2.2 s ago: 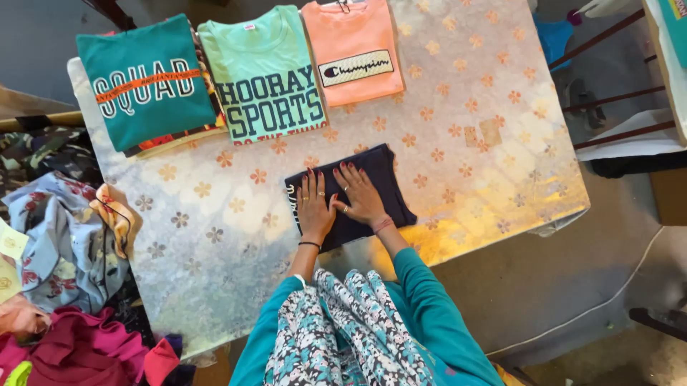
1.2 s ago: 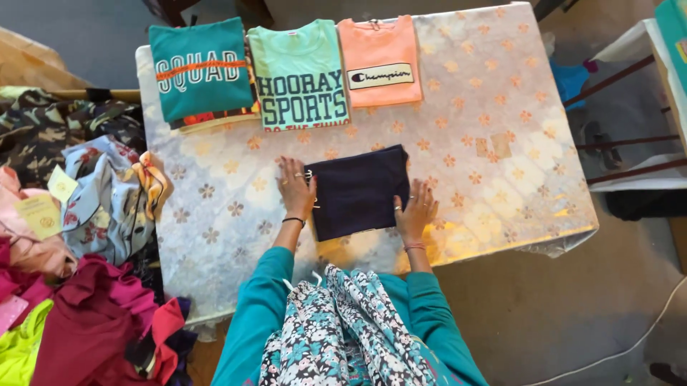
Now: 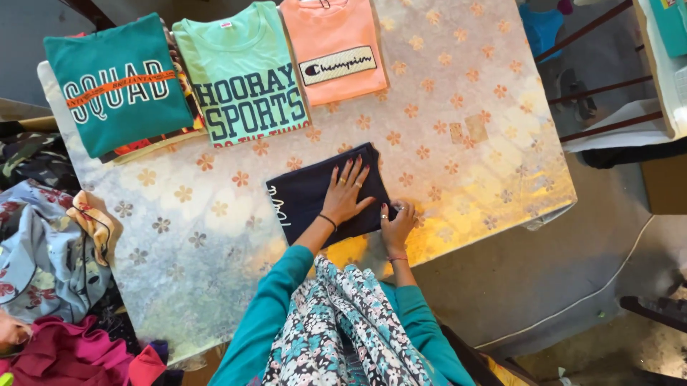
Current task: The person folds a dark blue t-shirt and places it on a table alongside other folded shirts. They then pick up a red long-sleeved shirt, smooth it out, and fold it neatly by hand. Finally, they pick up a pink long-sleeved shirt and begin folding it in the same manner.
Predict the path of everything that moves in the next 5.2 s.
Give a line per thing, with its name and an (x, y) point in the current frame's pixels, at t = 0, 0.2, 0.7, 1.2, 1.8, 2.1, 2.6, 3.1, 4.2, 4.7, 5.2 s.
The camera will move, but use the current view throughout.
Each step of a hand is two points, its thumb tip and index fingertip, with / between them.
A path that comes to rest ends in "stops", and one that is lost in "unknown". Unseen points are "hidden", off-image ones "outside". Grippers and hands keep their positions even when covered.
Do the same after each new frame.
dark blue t-shirt with white script: (327, 196) (326, 200) (324, 201) (342, 225) (406, 239) (416, 204) (352, 25) (335, 31) (346, 54) stops
left hand: (372, 195)/(365, 164) (373, 184)/(359, 149) (374, 222)/(371, 192) (375, 237)/(385, 215) (375, 266)/(395, 241) (364, 235)/(377, 220) (305, 32)/(313, 34) (298, 37)/(280, 36) (314, 110)/(294, 101) (324, 220)/(317, 199) (302, 263)/(296, 244)
right hand: (384, 204)/(394, 203) (382, 206)/(393, 202) (388, 201)/(384, 200) (384, 195)/(388, 179) (445, 218)/(442, 208) (447, 199)/(452, 188) (385, 21)/(390, 12) (366, 41)/(368, 40) (389, 111)/(389, 100) (371, 188)/(374, 170) (383, 209)/(389, 191)

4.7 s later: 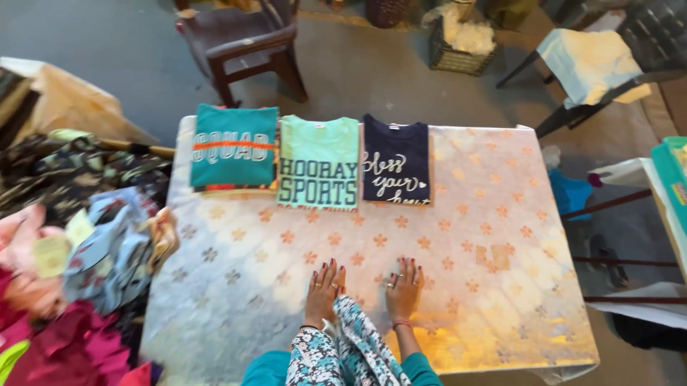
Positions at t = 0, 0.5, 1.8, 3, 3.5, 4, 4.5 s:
dark red long-sleeved shirt: (71, 352) (71, 352) (262, 265) (323, 268) (299, 331) (338, 327) (340, 245)
left hand: (341, 287)/(341, 265) (307, 319)/(309, 298) (253, 294)/(251, 271) (274, 284)/(268, 255) (216, 321)/(230, 312) (212, 254)/(220, 247) (273, 240)/(264, 235)
right hand: (393, 273)/(401, 257) (398, 297)/(409, 282) (383, 314)/(400, 302) (400, 315)/(403, 308) outside (472, 347)/(475, 344) (395, 292)/(402, 288)

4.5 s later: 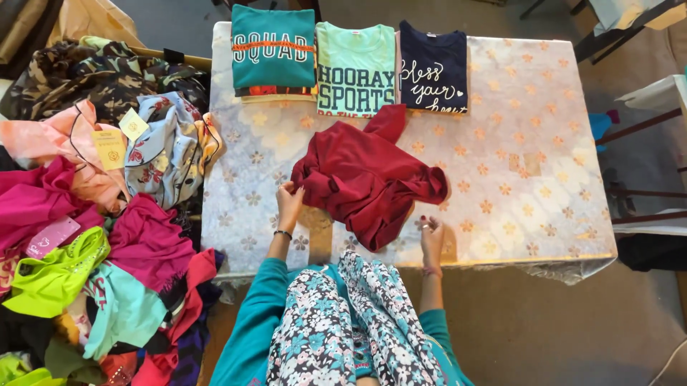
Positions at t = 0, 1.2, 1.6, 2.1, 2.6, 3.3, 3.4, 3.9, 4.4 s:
dark red long-sleeved shirt: (367, 180) (358, 189) (346, 213) (341, 229) (304, 347) (334, 189) (333, 188) (330, 200) (344, 193)
left hand: (303, 184)/(292, 182) (277, 191)/(277, 185) (295, 255)/(302, 260) (278, 263)/(284, 275) (244, 357)/(255, 338) (308, 232)/(288, 218) (302, 242)/(284, 231) (282, 241)/(281, 243) (284, 126)/(282, 116)
right hand: (424, 219)/(430, 216) (417, 201)/(416, 194) (419, 230)/(418, 222) (438, 254)/(435, 250) (474, 305)/(473, 310) (392, 220)/(398, 215) (376, 231)/(391, 218) (384, 239)/(384, 233) (416, 232)/(416, 230)

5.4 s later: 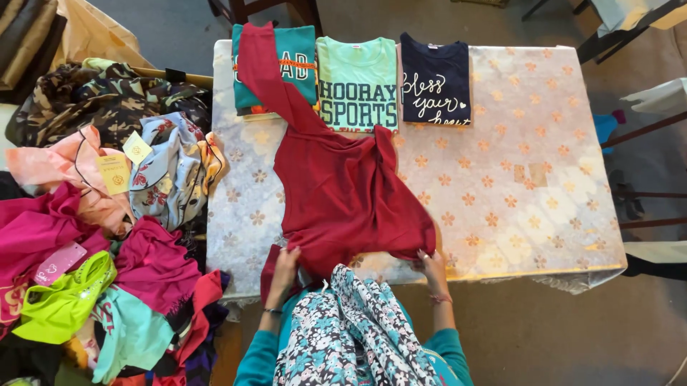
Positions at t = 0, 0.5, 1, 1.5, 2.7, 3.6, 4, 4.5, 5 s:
dark red long-sleeved shirt: (346, 198) (335, 236) (339, 211) (342, 208) (367, 129) (301, 173) (317, 190) (320, 205) (416, 290)
left hand: (299, 250)/(298, 250) (245, 253)/(246, 253) (250, 224)/(251, 227) (306, 244)/(283, 237) (260, 58)/(265, 53) (311, 236)/(314, 231) (332, 239)/(333, 232) (350, 242)/(356, 227) (364, 314)/(370, 307)
right hand: (419, 250)/(417, 247) (450, 286)/(447, 274) (441, 236)/(433, 230) (419, 229)/(414, 228) (503, 133)/(507, 132) (344, 243)/(333, 218) (340, 230)/(342, 210) (424, 227)/(424, 219) (549, 313)/(543, 305)

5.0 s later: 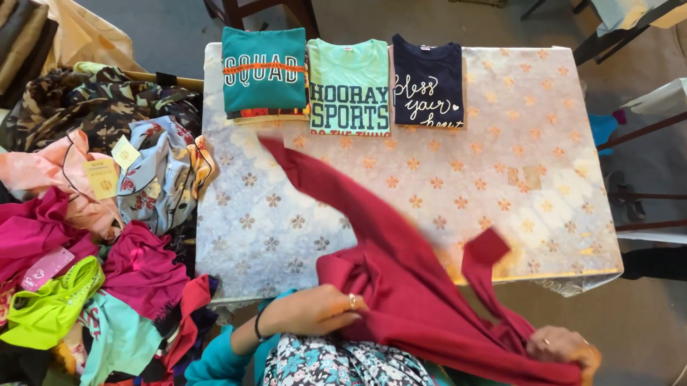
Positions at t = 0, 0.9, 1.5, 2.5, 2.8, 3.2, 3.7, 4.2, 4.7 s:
dark red long-sleeved shirt: (408, 289) (338, 175) (321, 182) (328, 165) (332, 153) (322, 155) (376, 113) (322, 175) (326, 194)
left hand: (356, 314)/(362, 307) (322, 230)/(305, 224) (256, 235)/(253, 234) (241, 219)/(238, 217) (246, 183)/(239, 179) (243, 179)/(234, 160) (246, 122)/(248, 117) (256, 242)/(258, 237) (248, 249)/(250, 244)
right hand: (543, 311)/(537, 302) (384, 227)/(400, 217) (460, 213)/(458, 212) (418, 189)/(415, 184) (415, 177)/(409, 172) (407, 155)/(404, 155) (442, 140)/(455, 123) (404, 214)/(410, 206) (404, 275)/(401, 263)

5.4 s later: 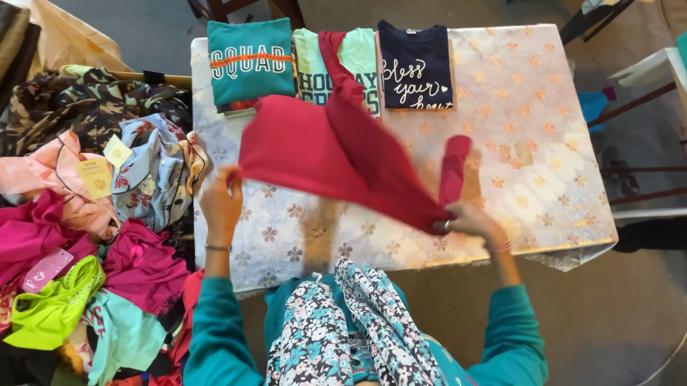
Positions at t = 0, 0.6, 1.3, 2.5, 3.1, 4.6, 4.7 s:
dark red long-sleeved shirt: (335, 152) (308, 194) (302, 192) (341, 179) (338, 177) (333, 140) (333, 143)
left hand: (237, 175)/(237, 170) (268, 269)/(255, 261) (332, 148)/(329, 140) (276, 224)/(253, 216) (273, 242)/(270, 244) (272, 182)/(264, 176) (276, 189)/(261, 182)
right hand: (438, 225)/(446, 221) (413, 254)/(423, 245) (348, 247)/(346, 239) (412, 224)/(418, 223) (424, 246)/(421, 250) (452, 126)/(446, 118) (423, 152)/(426, 144)

